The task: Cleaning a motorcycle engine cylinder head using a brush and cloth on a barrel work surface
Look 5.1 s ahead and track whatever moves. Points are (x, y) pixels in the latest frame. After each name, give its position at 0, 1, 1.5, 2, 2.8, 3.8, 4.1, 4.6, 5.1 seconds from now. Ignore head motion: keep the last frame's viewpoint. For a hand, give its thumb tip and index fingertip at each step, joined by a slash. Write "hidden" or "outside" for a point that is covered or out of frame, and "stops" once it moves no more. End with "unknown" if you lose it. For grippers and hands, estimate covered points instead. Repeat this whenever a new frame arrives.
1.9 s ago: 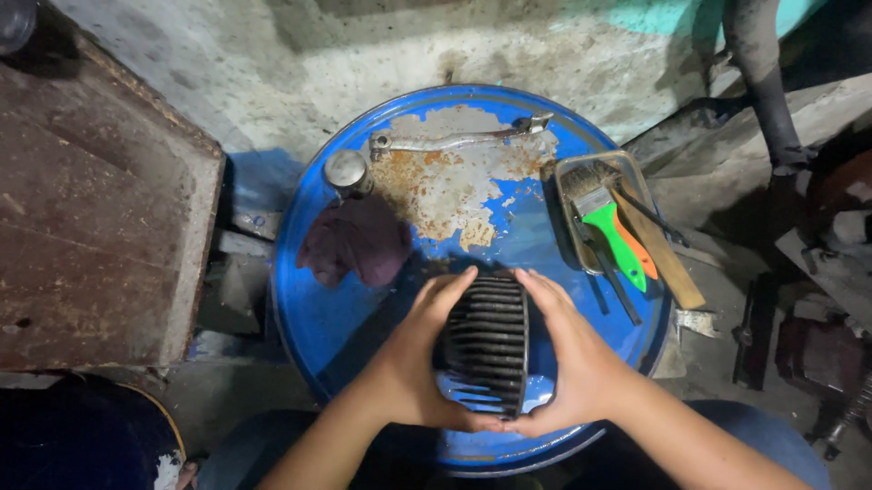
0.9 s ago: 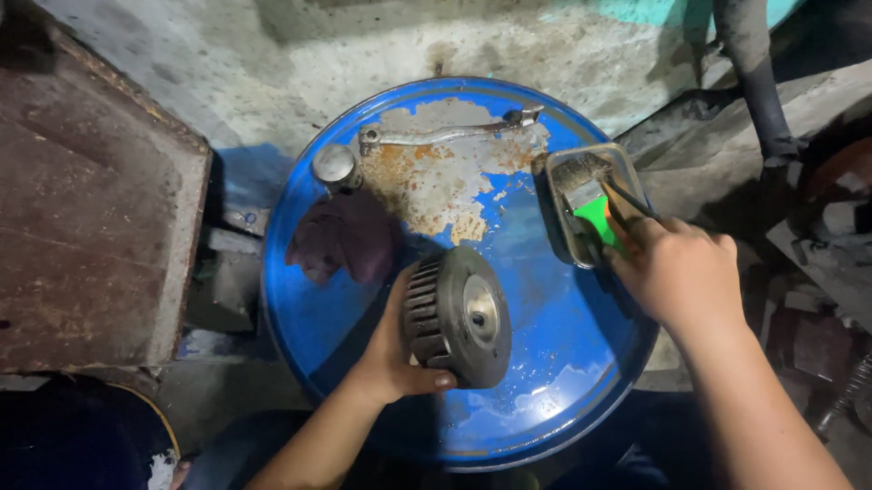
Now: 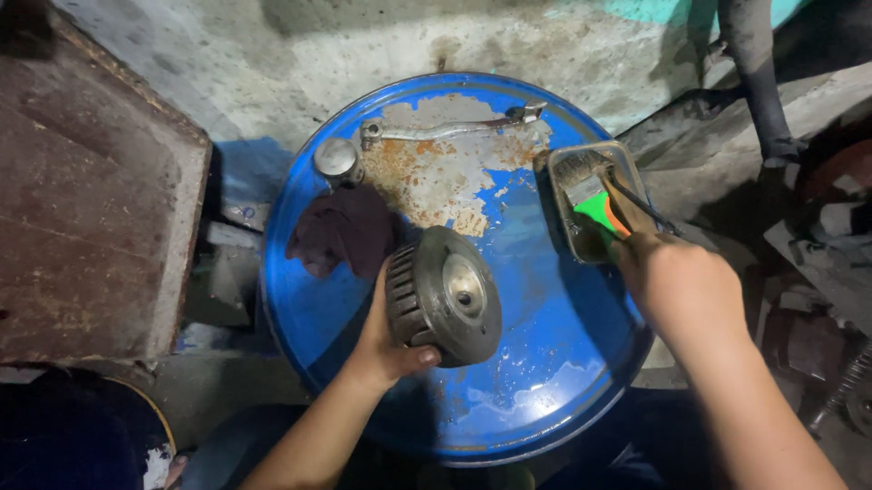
finned metal cylinder head: (444, 297) (451, 308) (461, 314) (452, 307) (461, 313) (441, 288) (435, 282) stops
small black wire brush: (606, 250) (532, 284) (544, 286) (538, 291) (500, 299) (501, 292) (494, 288) (490, 299) (472, 330)
left hand: (430, 357)/(415, 249) (458, 367)/(437, 252) (469, 373)/(450, 255) (450, 362)/(438, 252) (413, 335)/(465, 282) (438, 322)/(436, 249) (411, 304)/(427, 266) (412, 322)/(422, 246) (394, 319)/(425, 273)
right hand: (618, 251)/(641, 256) (559, 297)/(546, 277) (556, 298)/(557, 286) (551, 302)/(549, 290) (552, 303)/(552, 285) (548, 287)/(552, 305) (541, 294)/(534, 308) (529, 311)/(522, 301) (508, 330)/(510, 331)

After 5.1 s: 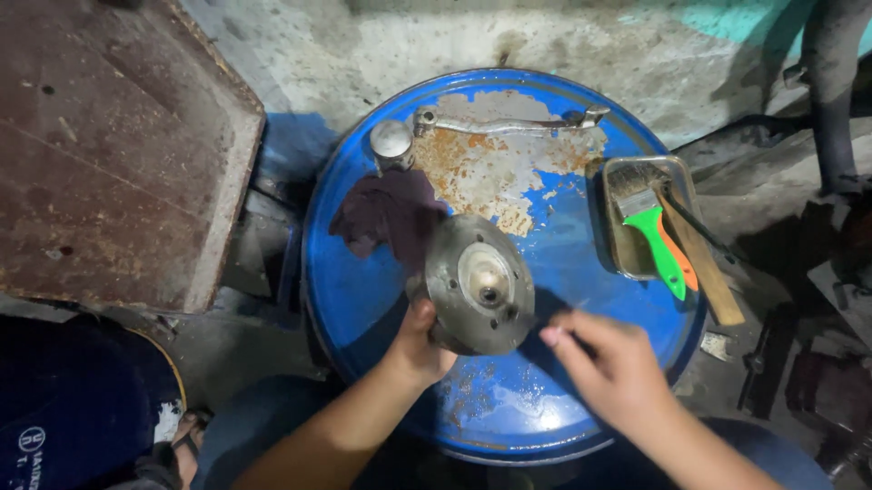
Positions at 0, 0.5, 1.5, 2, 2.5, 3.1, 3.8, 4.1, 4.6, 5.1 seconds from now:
finned metal cylinder head: (477, 284) (477, 283) (487, 304) (499, 315) (506, 321) (503, 322) (501, 318) (491, 308) (479, 291) (454, 275)
small black wire brush: (542, 331) (544, 311) (543, 352) (574, 283) (577, 288) (553, 344) (564, 298) (537, 350) (533, 321) (526, 316)
left hand: (435, 309)/(468, 268) (428, 290)/(469, 265) (429, 289)/(481, 278) (482, 302)/(511, 281) (519, 346)/(514, 259) (511, 346)/(517, 273) (507, 341)/(508, 268) (480, 318)/(491, 268) (453, 295)/(484, 252) (458, 311)/(429, 230)
right hand: (548, 336)/(549, 338) (546, 322)/(546, 335) (533, 346)/(546, 362) (566, 295)/(563, 308) (565, 292)/(560, 312) (546, 340)/(551, 353) (558, 302)/(555, 319) (523, 356)/(539, 370) (529, 333)/(558, 356) (526, 316)/(530, 349)

